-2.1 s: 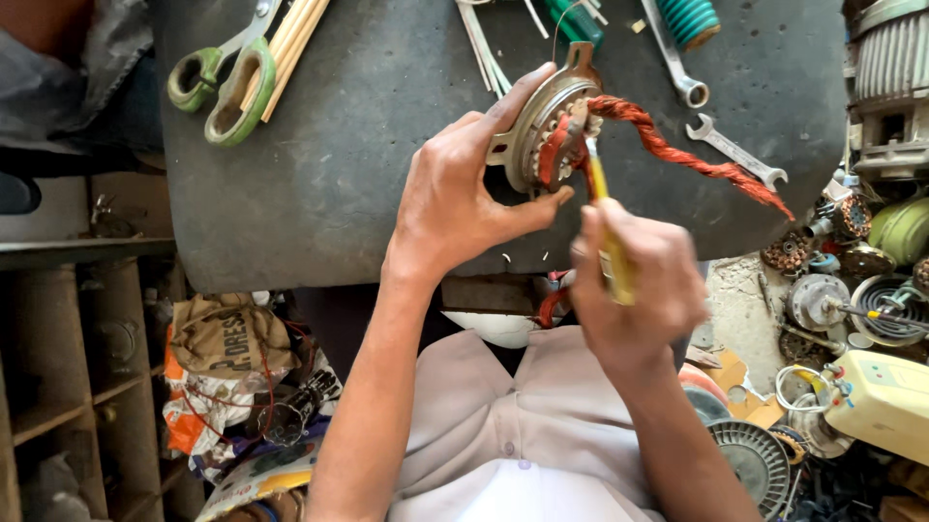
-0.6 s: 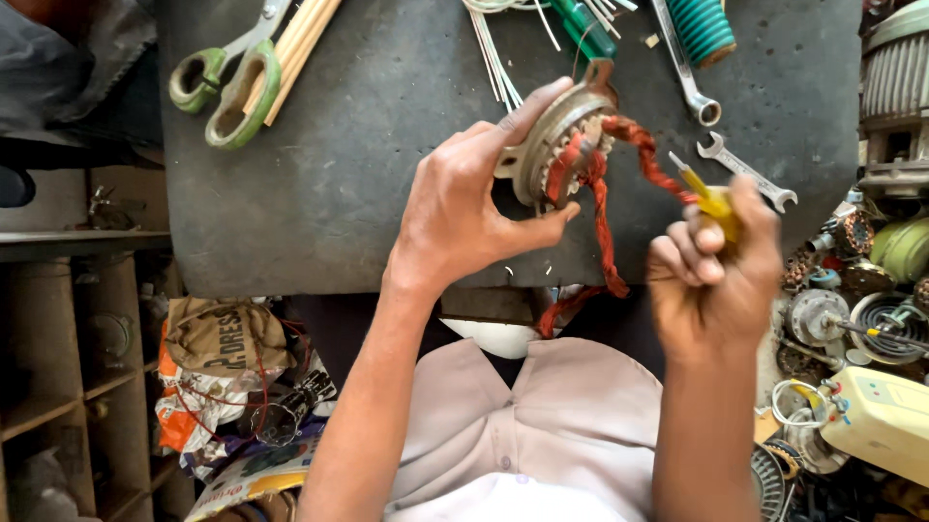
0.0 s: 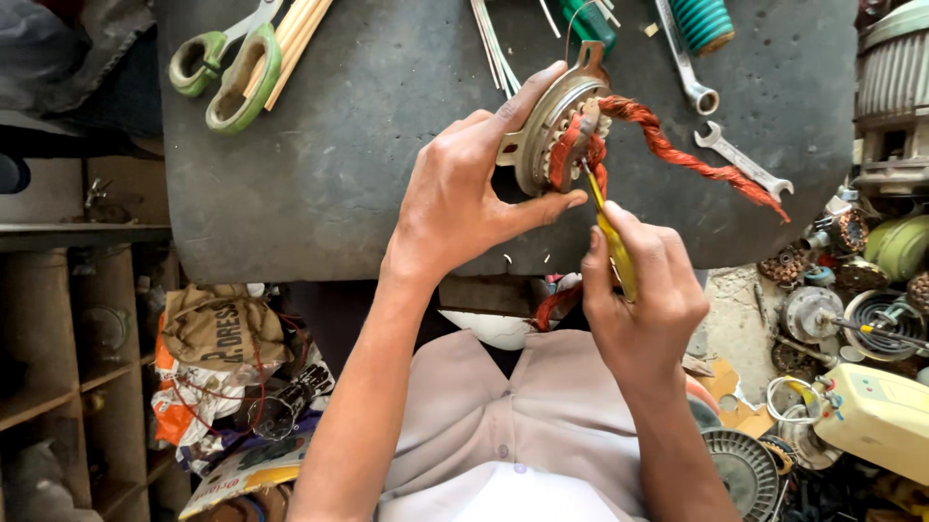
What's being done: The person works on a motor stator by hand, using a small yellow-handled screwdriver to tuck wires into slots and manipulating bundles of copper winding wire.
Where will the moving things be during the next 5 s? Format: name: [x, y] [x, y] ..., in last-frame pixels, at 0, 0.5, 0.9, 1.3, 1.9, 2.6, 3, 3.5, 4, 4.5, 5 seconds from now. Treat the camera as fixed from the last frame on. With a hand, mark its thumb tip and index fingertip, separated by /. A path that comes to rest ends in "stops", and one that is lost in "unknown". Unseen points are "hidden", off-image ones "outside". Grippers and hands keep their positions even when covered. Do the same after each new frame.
yellow-handled screwdriver: [611, 232] [630, 213] [627, 247] [620, 241] [615, 243] [646, 213] [631, 226] [615, 192] [636, 223] [640, 254] [614, 236]
motor stator with copper winding bundles: [560, 130] [561, 135] [560, 131] [561, 131] [563, 131] [565, 140] [569, 119] [566, 121] [578, 127] [572, 151] [576, 145]
left hand: [578, 201]/[551, 57] [569, 200]/[551, 60] [573, 197]/[549, 65] [572, 196]/[548, 63] [572, 199]/[547, 65] [574, 204]/[556, 69] [574, 188]/[564, 37] [563, 187]/[562, 38] [587, 194]/[563, 49] [586, 219]/[574, 74] [592, 213]/[576, 61]
right hand: [600, 239]/[613, 206] [625, 210]/[639, 194] [615, 241]/[631, 229] [611, 238]/[627, 221] [602, 239]/[621, 219] [654, 210]/[657, 194] [617, 214]/[633, 194] [595, 181]/[610, 161] [622, 228]/[647, 197] [627, 249]/[647, 233] [615, 245]/[634, 226]

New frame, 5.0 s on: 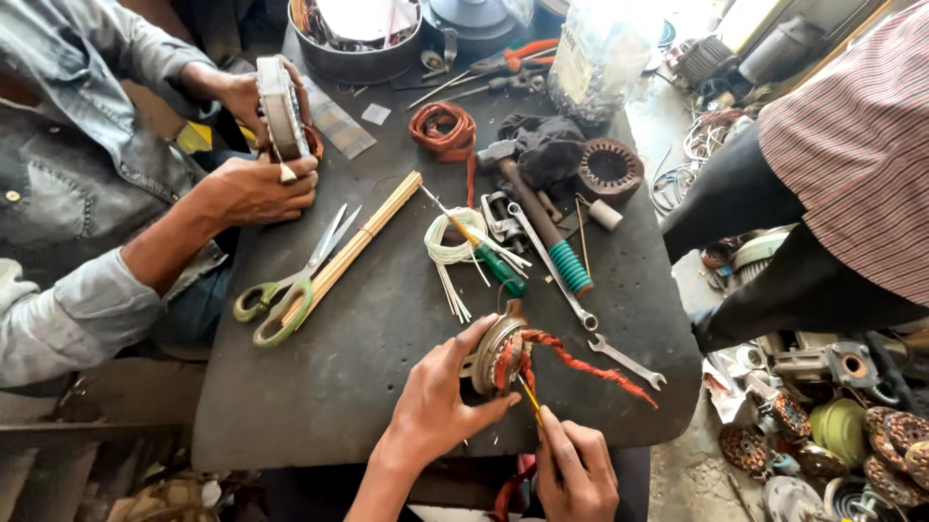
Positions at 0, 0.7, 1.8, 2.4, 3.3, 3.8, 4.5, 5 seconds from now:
yellow-handled screwdriver: [539, 418] [545, 438] [540, 407] [544, 423] [523, 415] [556, 415] [559, 405] [564, 411]
right hand: [542, 426]/[548, 409] [548, 449]/[554, 424] [531, 404]/[530, 383] [538, 420]/[543, 401] [509, 405]/[518, 385] [549, 404]/[556, 392] [555, 389]/[548, 397] [572, 409]/[567, 400]

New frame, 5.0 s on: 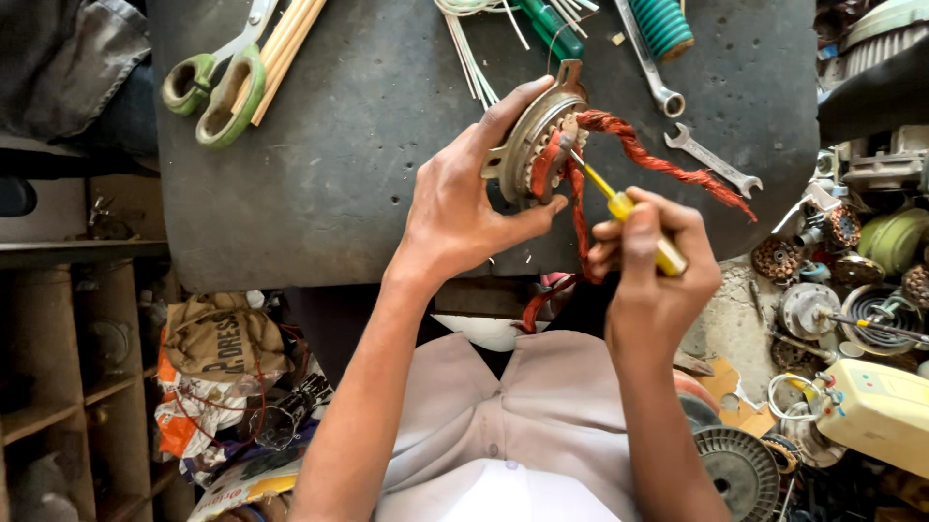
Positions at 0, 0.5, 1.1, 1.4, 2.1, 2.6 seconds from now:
yellow-handled screwdriver: [629, 213] [615, 231] [604, 244] [603, 246] [583, 229] [603, 238]
right hand: [643, 212]/[633, 198] [611, 233]/[624, 209] [598, 244]/[612, 220] [598, 246]/[611, 222] [581, 242]/[589, 221] [595, 237]/[608, 209]

